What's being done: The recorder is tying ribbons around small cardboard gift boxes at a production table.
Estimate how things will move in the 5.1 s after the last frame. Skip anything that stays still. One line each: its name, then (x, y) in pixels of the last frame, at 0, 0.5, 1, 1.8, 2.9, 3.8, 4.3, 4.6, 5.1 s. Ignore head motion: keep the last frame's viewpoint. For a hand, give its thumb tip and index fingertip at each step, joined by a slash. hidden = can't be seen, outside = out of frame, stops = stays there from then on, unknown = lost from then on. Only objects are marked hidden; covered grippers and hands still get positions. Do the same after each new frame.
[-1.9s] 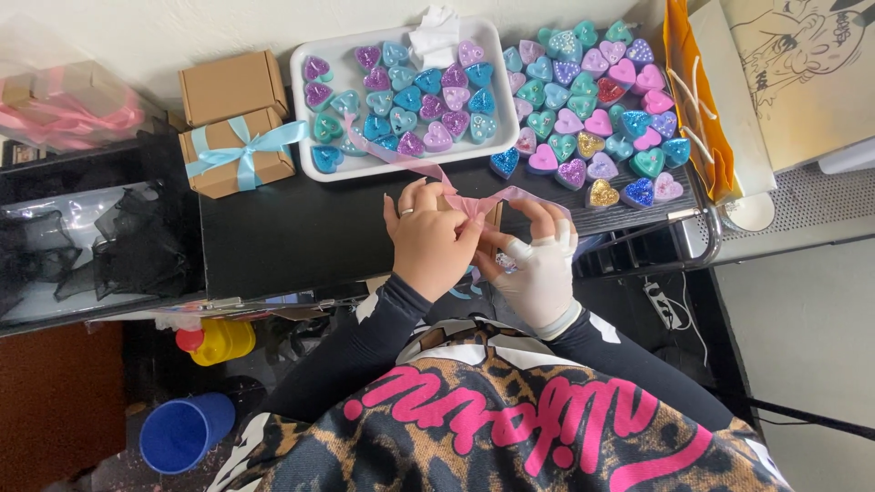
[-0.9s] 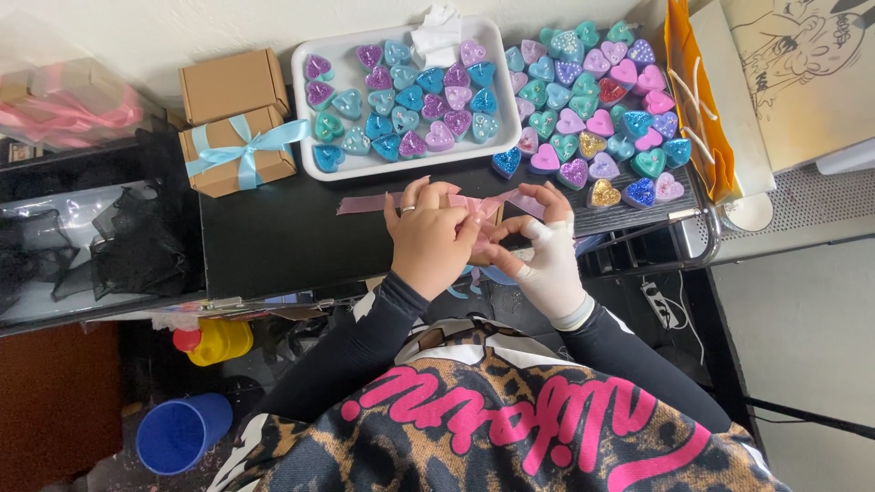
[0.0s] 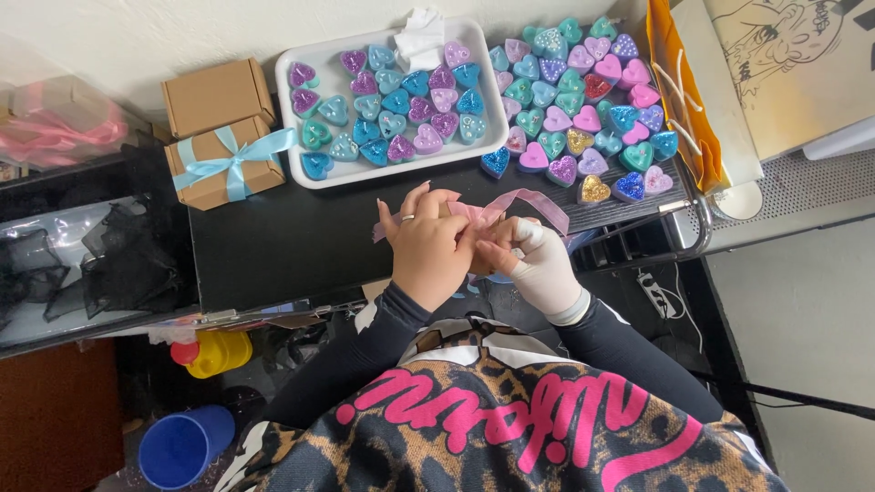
small brown cardboard box: (459, 236) (460, 238) (465, 239) (438, 231) (423, 228) (430, 219) stops
sheer pink ribbon: (480, 216) (478, 222) (484, 225) (454, 231) (442, 241) (447, 235) (451, 244) (451, 246) (444, 246)
left hand: (473, 230)/(466, 237) (471, 231)/(463, 234) (470, 232)/(468, 233) (445, 229)/(440, 228) (426, 269)/(414, 277) (440, 290)/(428, 288) (427, 283)/(421, 287) (428, 284)/(417, 292) (426, 291)/(409, 294)
right hand: (482, 254)/(501, 258) (513, 261)/(523, 241) (564, 316)/(580, 316) (446, 241)/(447, 193) (455, 255)/(453, 196) (456, 218)/(454, 202) (479, 239)/(455, 232) (477, 256)/(455, 247) (470, 248)/(458, 244)

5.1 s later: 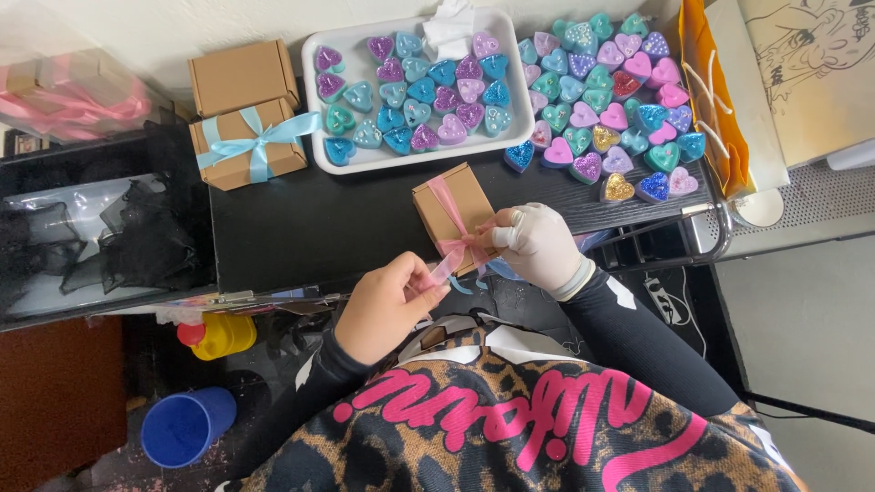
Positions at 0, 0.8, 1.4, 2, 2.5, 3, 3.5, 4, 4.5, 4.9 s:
sheer pink ribbon: (463, 243) (455, 245) (452, 246) (449, 244) (448, 245) (450, 241) (449, 239) (446, 239) (447, 238) (451, 230)
left hand: (444, 288)/(427, 290) (404, 270)/(398, 300) (415, 297)/(408, 306) (430, 334)/(444, 310) (406, 318)/(405, 295) (405, 268)/(442, 285) (413, 296)/(421, 298) (425, 265)/(441, 269) (423, 260)/(434, 248) (462, 242)/(459, 212)
right hand: (489, 247)/(478, 243) (495, 243)/(473, 242) (494, 243)/(468, 240) stops

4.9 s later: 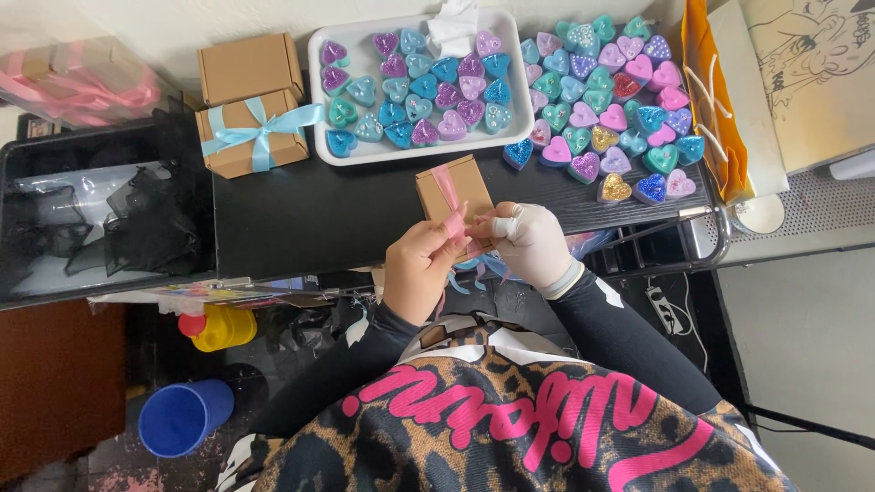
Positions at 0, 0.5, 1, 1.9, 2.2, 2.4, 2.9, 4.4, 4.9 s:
small brown cardboard box: (457, 205) (461, 203) (464, 210) (466, 212) (469, 211) (474, 210) (476, 210) stops
sheer pink ribbon: (455, 227) (456, 223) (463, 229) (470, 232) (472, 232) (475, 231) (480, 234) (486, 225) (473, 209)
left hand: (466, 239)/(464, 209) (471, 230)/(461, 199) (478, 237)/(470, 201) (479, 236)/(478, 207) (482, 238)/(481, 209) (481, 237)/(482, 214) (479, 236)/(489, 217) (480, 232)/(474, 174) (473, 217)/(432, 146)
right hand: (491, 234)/(471, 232) (494, 234)/(476, 231) (498, 237)/(518, 189) (494, 257)/(510, 244) (525, 233)/(540, 227) (532, 227)/(543, 220) (519, 238)/(538, 246) (491, 194)/(486, 171) (471, 207)/(480, 176)

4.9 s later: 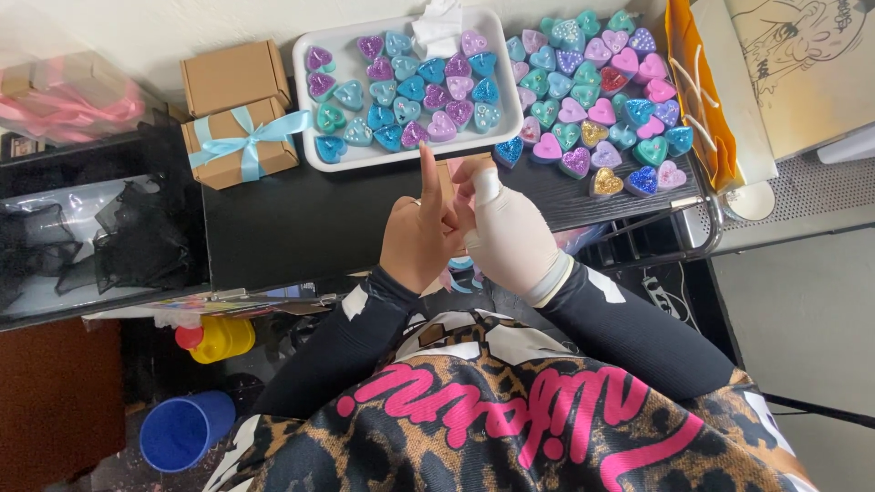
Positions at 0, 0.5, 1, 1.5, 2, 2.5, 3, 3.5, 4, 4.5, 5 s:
sheer pink ribbon: (461, 208) (460, 205) (472, 226) (473, 225) (471, 220) (474, 223) stops
left hand: (462, 216)/(418, 146) (471, 233)/(425, 140) (463, 235)/(470, 211) (475, 225)/(474, 215) (462, 231)/(465, 217) (473, 224)/(474, 212) (478, 230)/(473, 188) (474, 229)/(472, 184) (469, 230)/(465, 198) (480, 233)/(468, 194) (476, 235)/(473, 198)
right hand: (459, 206)/(466, 174) (460, 238)/(453, 215) (467, 255)/(481, 243) (479, 240)/(496, 224) (473, 230)/(470, 203) (490, 234)/(492, 202) (491, 231)/(481, 199) (480, 221)/(484, 205) (489, 225)/(493, 217) (488, 229)/(489, 216) (489, 242)/(481, 215)

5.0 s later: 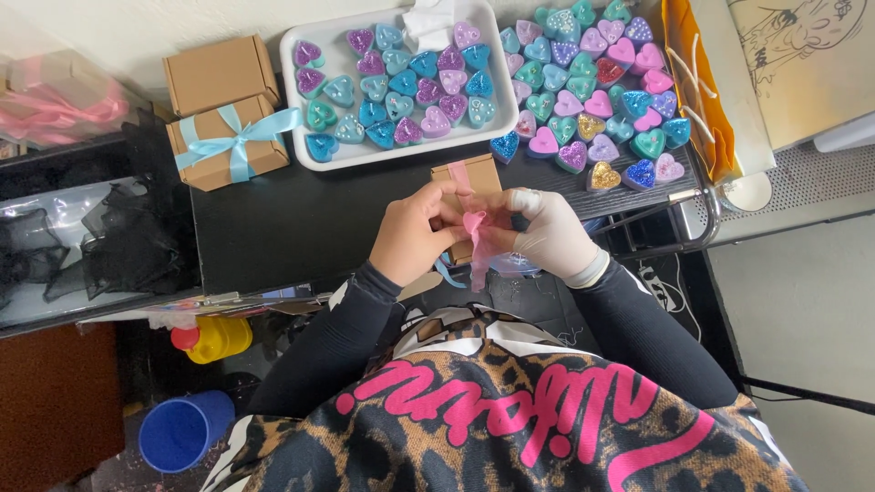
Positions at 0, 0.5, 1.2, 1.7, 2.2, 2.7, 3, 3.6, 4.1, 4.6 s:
small brown cardboard box: (470, 206) (471, 210) (467, 212) (472, 212) (447, 220) (454, 218) (455, 220) (452, 221) (440, 227) (446, 223)
sheer pink ribbon: (474, 221) (482, 228) (483, 241) (488, 244) (482, 235) (484, 237) (481, 235) (489, 233) (470, 224) (472, 221)
left hand: (471, 232)/(467, 194) (473, 238)/(476, 205) (461, 235)/(486, 218) (464, 246)/(491, 237) (463, 244)/(477, 233) (466, 236)/(482, 222) (462, 234)/(471, 209) (465, 234)/(481, 220) (458, 240)/(464, 215) (439, 228)/(449, 207)
right hand: (484, 238)/(475, 211) (493, 230)/(509, 227) (515, 244)/(531, 251) (530, 229)/(531, 237) (486, 184)/(486, 186) (497, 230)/(495, 216) (500, 229)/(496, 214) (524, 215)/(528, 225) (489, 192)/(485, 191) (500, 211)/(497, 201)

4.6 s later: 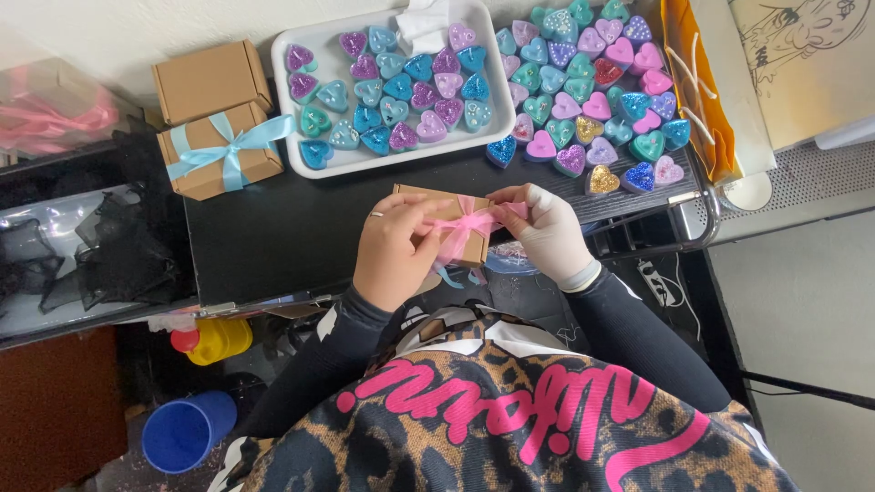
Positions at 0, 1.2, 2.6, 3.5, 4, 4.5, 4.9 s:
small brown cardboard box: (442, 224) (447, 235) (350, 230) (240, 148) stops
sheer pink ribbon: (468, 221) (479, 231) (355, 223) (180, 105) stops
plain brown cardboard box: (209, 82) (209, 82) (209, 82) (209, 82) (221, 83) (186, 71) (198, 143)
left hand: (434, 230)/(444, 209) (427, 237)/(428, 208) (351, 293)/(300, 193) (201, 150)/(116, 57) (199, 114)/(214, 59) (181, 125)/(155, 32) (204, 218)/(117, 76)
right hand: (497, 211)/(493, 201) (517, 203)/(515, 208) (491, 251)/(500, 195) (484, 241)/(490, 216) (486, 242)/(492, 220) (493, 237)/(498, 217) (483, 248)/(508, 177)

